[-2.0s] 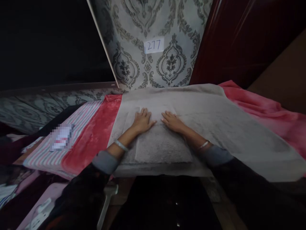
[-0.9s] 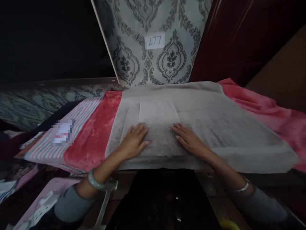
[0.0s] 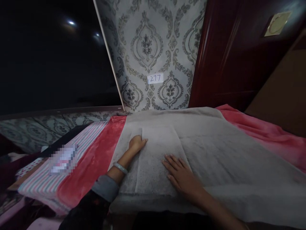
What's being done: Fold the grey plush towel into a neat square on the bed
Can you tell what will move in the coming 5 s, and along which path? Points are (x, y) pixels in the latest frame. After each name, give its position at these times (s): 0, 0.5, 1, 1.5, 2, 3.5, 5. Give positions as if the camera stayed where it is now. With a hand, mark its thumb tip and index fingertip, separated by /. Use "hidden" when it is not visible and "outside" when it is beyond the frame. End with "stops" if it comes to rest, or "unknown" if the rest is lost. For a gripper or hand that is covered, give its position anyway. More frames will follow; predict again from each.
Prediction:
grey plush towel: (154, 157) (156, 155) (158, 159) (155, 155) (158, 155) (158, 154) (163, 156)
left hand: (146, 139)/(142, 141) (143, 137)/(142, 134) (161, 143)/(158, 133) (152, 133)/(147, 127) (162, 164)/(162, 148) (154, 182)/(160, 168) (142, 139)/(137, 143)
right hand: (169, 175)/(161, 162) (166, 171)/(159, 159) (161, 135)/(160, 128) (163, 133)/(165, 127) (161, 139)/(159, 132) (186, 169)/(184, 153) (191, 141)/(190, 144)

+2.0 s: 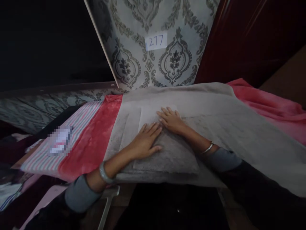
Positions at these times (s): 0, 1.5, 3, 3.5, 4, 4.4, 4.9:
grey plush towel: (157, 136) (157, 136) (163, 137) (162, 134) (158, 133) (158, 132) (165, 138)
left hand: (161, 146)/(162, 129) (152, 162)/(159, 149) (139, 120)/(134, 124) (134, 120)/(133, 120) (133, 119)/(130, 121) (137, 120)/(132, 124) (135, 122)/(131, 126)
right hand: (160, 120)/(158, 112) (187, 151)/(186, 134) (194, 122)/(192, 124) (199, 130)/(193, 122) (195, 130)/(194, 126) unknown

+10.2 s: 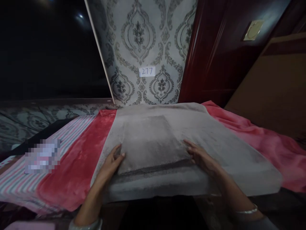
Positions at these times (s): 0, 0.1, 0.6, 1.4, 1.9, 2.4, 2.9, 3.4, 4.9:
grey plush towel: (149, 142) (150, 142) (150, 143) (154, 138) (155, 138) (155, 138) (156, 137) (152, 139) (151, 138)
left hand: (126, 153)/(123, 145) (126, 147)/(123, 141) (130, 126)/(127, 126) (135, 128)/(131, 123) (134, 139)/(129, 131) (132, 146)/(128, 137) (147, 144)/(144, 134) (161, 162)/(159, 147) (154, 155)/(157, 157)
right hand: (187, 148)/(183, 140) (183, 142)/(181, 136) (165, 123)/(166, 125) (174, 130)/(176, 134) (179, 138)/(180, 143) (180, 144)/(182, 148) (173, 139)/(172, 129) (162, 148)/(158, 139) (159, 156)/(152, 148)

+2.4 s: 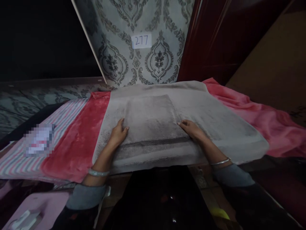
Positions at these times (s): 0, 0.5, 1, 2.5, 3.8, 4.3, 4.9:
left hand: (128, 127)/(123, 119) (143, 124)/(139, 114) (157, 140)/(155, 127) (150, 134)/(153, 136) (169, 108)/(171, 104) (168, 109)/(169, 105) (131, 136)/(134, 128)
right hand: (176, 123)/(178, 126) (170, 118)/(168, 108) (158, 127)/(154, 120) (156, 134)/(148, 128) (159, 133)/(152, 124) (162, 145)/(154, 134) (174, 140)/(168, 133)

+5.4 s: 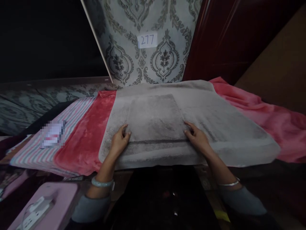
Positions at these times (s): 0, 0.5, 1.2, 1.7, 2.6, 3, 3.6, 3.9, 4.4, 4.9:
left hand: (129, 132)/(127, 125) (149, 140)/(149, 129) (156, 151)/(157, 139) (154, 151)/(153, 136) (150, 151)/(150, 136) (145, 147)/(150, 134) (150, 125)/(155, 118) (158, 112)/(157, 105) (158, 113)/(158, 105) (148, 132)/(150, 121)
right hand: (185, 130)/(184, 123) (165, 128)/(158, 121) (143, 110)/(141, 104) (137, 113)/(135, 108) (135, 106)/(134, 101) (164, 106)/(164, 100) (158, 142)/(152, 131) (159, 145)/(152, 134) (162, 151)/(156, 138) (173, 138)/(168, 128)

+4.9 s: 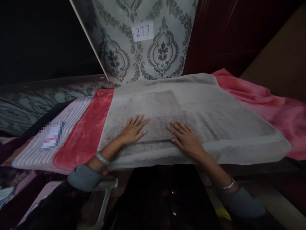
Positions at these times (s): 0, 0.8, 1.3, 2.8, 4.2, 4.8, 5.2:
left hand: (146, 132)/(148, 120) (158, 141)/(161, 129) (155, 142)/(161, 130) (154, 140)/(156, 134) (157, 136)/(154, 125) (152, 139)/(146, 127) (146, 125)/(145, 119)
right hand: (172, 137)/(167, 127) (166, 130)/(163, 121) (159, 105)/(160, 99) (168, 144)/(160, 135) (164, 137)/(160, 127) (159, 134)/(154, 125) (165, 120)/(161, 112)

